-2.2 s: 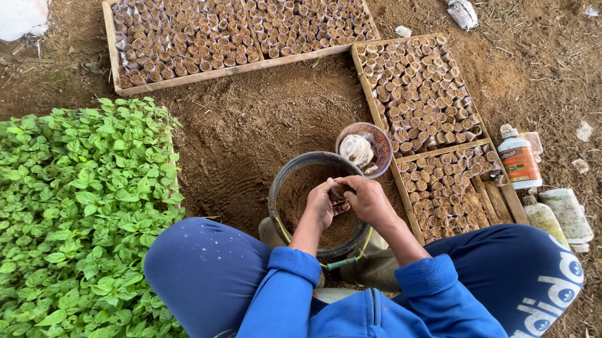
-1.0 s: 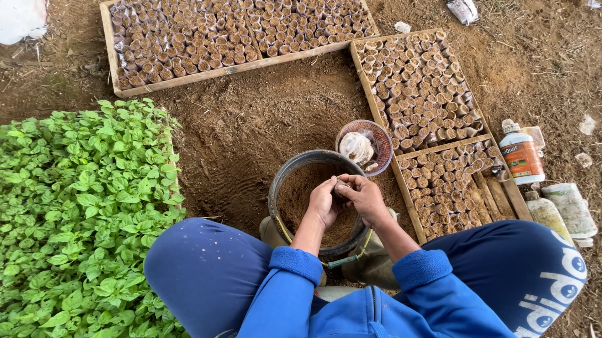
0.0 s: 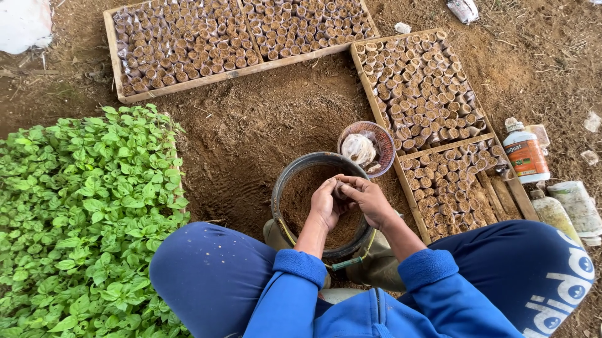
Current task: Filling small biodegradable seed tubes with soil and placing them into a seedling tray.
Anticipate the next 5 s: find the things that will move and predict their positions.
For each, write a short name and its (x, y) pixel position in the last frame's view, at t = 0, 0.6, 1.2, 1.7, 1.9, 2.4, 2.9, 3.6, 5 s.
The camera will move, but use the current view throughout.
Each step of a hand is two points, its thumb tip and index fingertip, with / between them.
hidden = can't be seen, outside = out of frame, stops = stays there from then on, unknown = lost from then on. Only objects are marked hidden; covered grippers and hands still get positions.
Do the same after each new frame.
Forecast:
small soil-filled seed tube: (340, 190) (342, 190) (341, 185) (341, 187) (347, 188) (350, 188) (352, 188) (351, 190) (348, 179)
left hand: (333, 177)/(342, 175) (335, 174)/(342, 180) (328, 174)/(341, 177) (329, 172)/(340, 177) (334, 175)/(345, 180) (344, 172)/(355, 182) (343, 173)/(354, 180) (344, 174)/(353, 181) (339, 166)/(345, 173)
right hand: (340, 186)/(339, 176) (345, 184)/(343, 177) (326, 240)/(335, 240) (365, 194)/(363, 185) (358, 191)/(353, 178) (350, 185)/(351, 174) (353, 182)/(351, 175) (348, 188)/(350, 176) (346, 190)/(353, 174)

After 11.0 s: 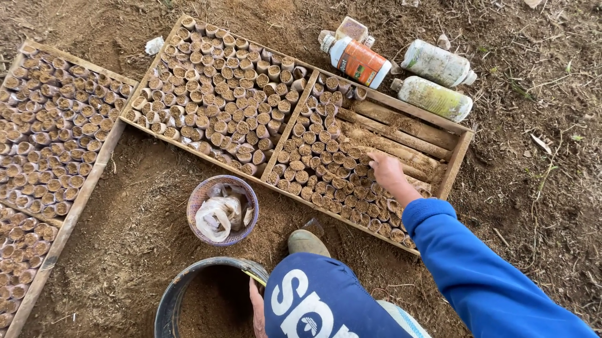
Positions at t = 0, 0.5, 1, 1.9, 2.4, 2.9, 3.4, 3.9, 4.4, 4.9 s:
small clear plastic seed tube sleeve: hidden hidden hidden hidden hidden hidden hidden (225, 273) (231, 296) (235, 291)
right hand: (368, 164)/(365, 155) (379, 153)/(374, 145) (390, 160)/(388, 152) (228, 246)/(221, 225) (234, 219)/(234, 214) (227, 212)/(227, 217) (224, 215)/(226, 217) (238, 278)/(239, 272) (236, 291)/(224, 275) (236, 283)/(231, 277)

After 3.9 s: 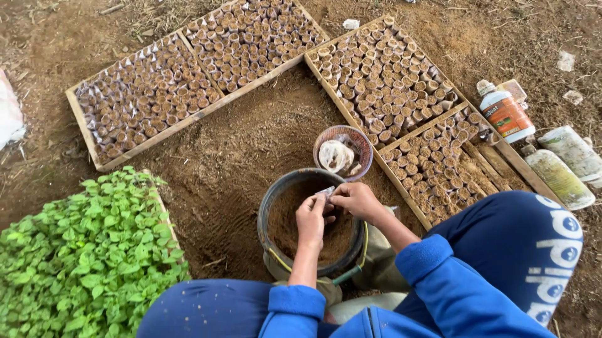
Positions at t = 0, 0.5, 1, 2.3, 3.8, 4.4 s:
small clear plastic seed tube sleeve: (325, 193) (325, 209) (329, 208) (321, 201) (328, 203) (329, 202)
left hand: (322, 196)/(327, 196) (319, 206)/(321, 212) (319, 203)/(321, 214) (319, 206)/(318, 206) stops
right hand: (334, 201)/(333, 200) (336, 204)/(329, 191) (336, 199)/(333, 195) (336, 189)/(333, 197) (335, 197)/(333, 196) (333, 198)/(336, 198)

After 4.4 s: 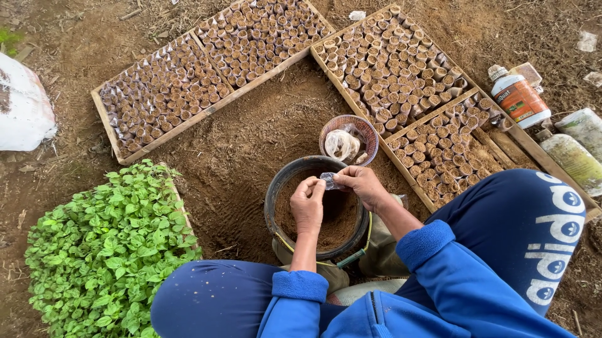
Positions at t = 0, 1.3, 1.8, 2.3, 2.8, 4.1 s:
small clear plastic seed tube sleeve: (329, 181) (333, 184) (334, 187) (335, 192) (334, 194) (281, 171)
left hand: (324, 182)/(321, 181) (330, 185)/(330, 184) (324, 181)/(329, 187) (324, 182)/(330, 188) (324, 184)/(329, 191) (264, 166)/(272, 169)
right hand: (334, 177)/(336, 177) (337, 187)/(337, 180) (340, 190)/(338, 185) (338, 188)/(337, 187) (334, 188)/(334, 187) (288, 208)/(289, 195)

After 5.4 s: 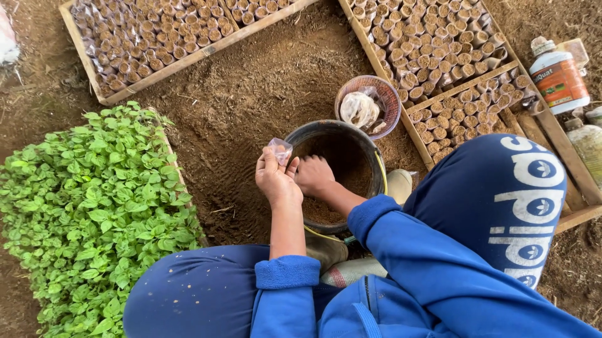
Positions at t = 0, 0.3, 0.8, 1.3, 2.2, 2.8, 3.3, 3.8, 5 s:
small clear plastic seed tube sleeve: (279, 151) (280, 153) (279, 151) (266, 163) (263, 165) (264, 163) stops
left hand: (262, 146)/(271, 150) (263, 147)/(272, 151) (261, 147)/(270, 150) (251, 163)/(258, 163) (252, 163)/(258, 162) (250, 162)/(256, 161) stops
right hand: (295, 173)/(303, 171) (294, 199)/(299, 193) (329, 187)/(328, 187) (311, 165)/(311, 151) (307, 190)/(308, 188) (330, 170)/(330, 164) (338, 190)/(337, 175) (329, 183)/(326, 173) (338, 176)/(338, 169)

